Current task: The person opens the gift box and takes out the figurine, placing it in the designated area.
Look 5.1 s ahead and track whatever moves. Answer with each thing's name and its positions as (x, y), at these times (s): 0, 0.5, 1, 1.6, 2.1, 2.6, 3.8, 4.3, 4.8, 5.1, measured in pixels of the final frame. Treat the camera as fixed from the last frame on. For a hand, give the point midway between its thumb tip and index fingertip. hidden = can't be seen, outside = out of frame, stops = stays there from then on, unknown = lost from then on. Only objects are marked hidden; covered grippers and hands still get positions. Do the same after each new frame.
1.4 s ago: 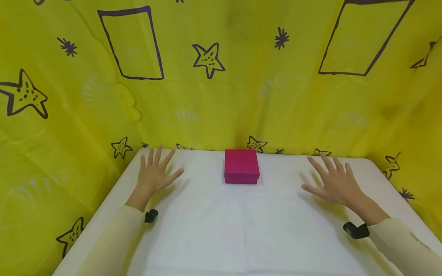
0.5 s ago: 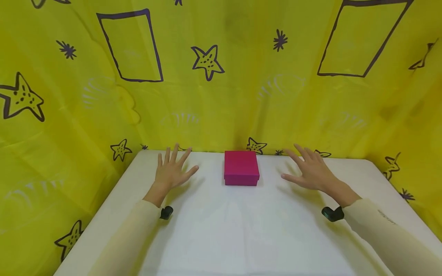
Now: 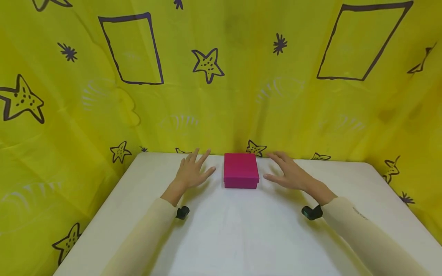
pink gift box lid: (241, 166) (241, 166) (241, 166) (241, 166) (242, 166) (242, 162) (242, 153) (243, 148) stops
left hand: (215, 159) (225, 162) (230, 166) (231, 166) (230, 165) (230, 162) (230, 153) (232, 148) (230, 141) (230, 141)
right hand: (269, 166) (260, 166) (258, 166) (258, 167) (258, 167) (259, 163) (262, 154) (262, 147) (265, 144) (264, 143)

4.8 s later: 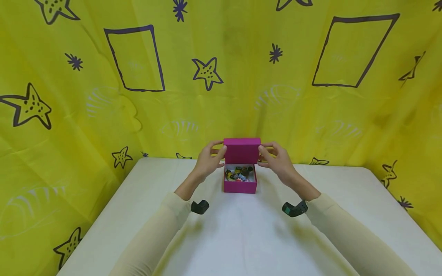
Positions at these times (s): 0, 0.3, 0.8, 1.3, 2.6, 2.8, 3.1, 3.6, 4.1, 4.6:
pink gift box lid: (242, 151) (242, 152) (242, 152) (242, 157) (222, 165) (215, 166) (206, 169) (193, 173) (182, 177) (180, 182)
left hand: (229, 145) (229, 146) (228, 151) (227, 159) (208, 168) (201, 170) (191, 173) (179, 177) (169, 180) (166, 184)
right hand: (263, 148) (262, 147) (262, 151) (263, 160) (242, 170) (236, 171) (226, 174) (212, 177) (201, 181) (197, 185)

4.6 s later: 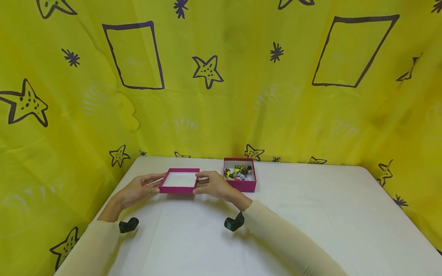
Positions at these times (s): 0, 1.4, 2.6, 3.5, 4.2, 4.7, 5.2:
right hand: (196, 184) (197, 187) (197, 186) (203, 183) (224, 176) (236, 173) (241, 170)

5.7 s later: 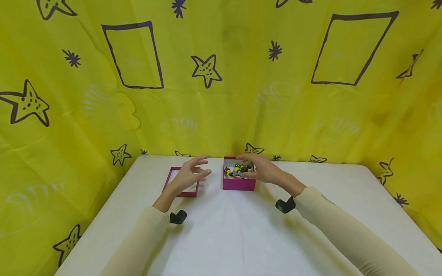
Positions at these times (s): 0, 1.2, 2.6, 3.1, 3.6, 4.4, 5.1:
small light blue figurine: hidden hidden (240, 175) (240, 175) (240, 172) (242, 167) (249, 163)
left hand: (213, 164) (227, 169) stops
right hand: (243, 167) (241, 170) (242, 178) (243, 178) (242, 175) (244, 168) (251, 165)

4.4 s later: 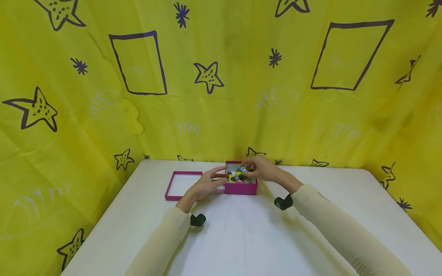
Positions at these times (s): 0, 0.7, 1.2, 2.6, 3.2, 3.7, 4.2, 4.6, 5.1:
small light blue figurine: (244, 171) (250, 167) (259, 165) (272, 172) (272, 173) stops
right hand: (246, 172) (252, 168) (261, 168) (275, 174) stops

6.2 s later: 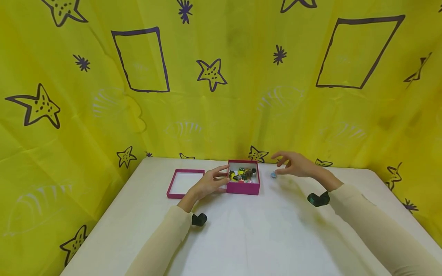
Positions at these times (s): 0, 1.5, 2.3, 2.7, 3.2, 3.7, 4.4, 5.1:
small pink and white figurine: (242, 181) (242, 181) hidden hidden hidden (238, 177) (245, 170) (254, 168)
right hand: (277, 167) (250, 166) (240, 177) (240, 178) (241, 179) (242, 178) (246, 173) (256, 170)

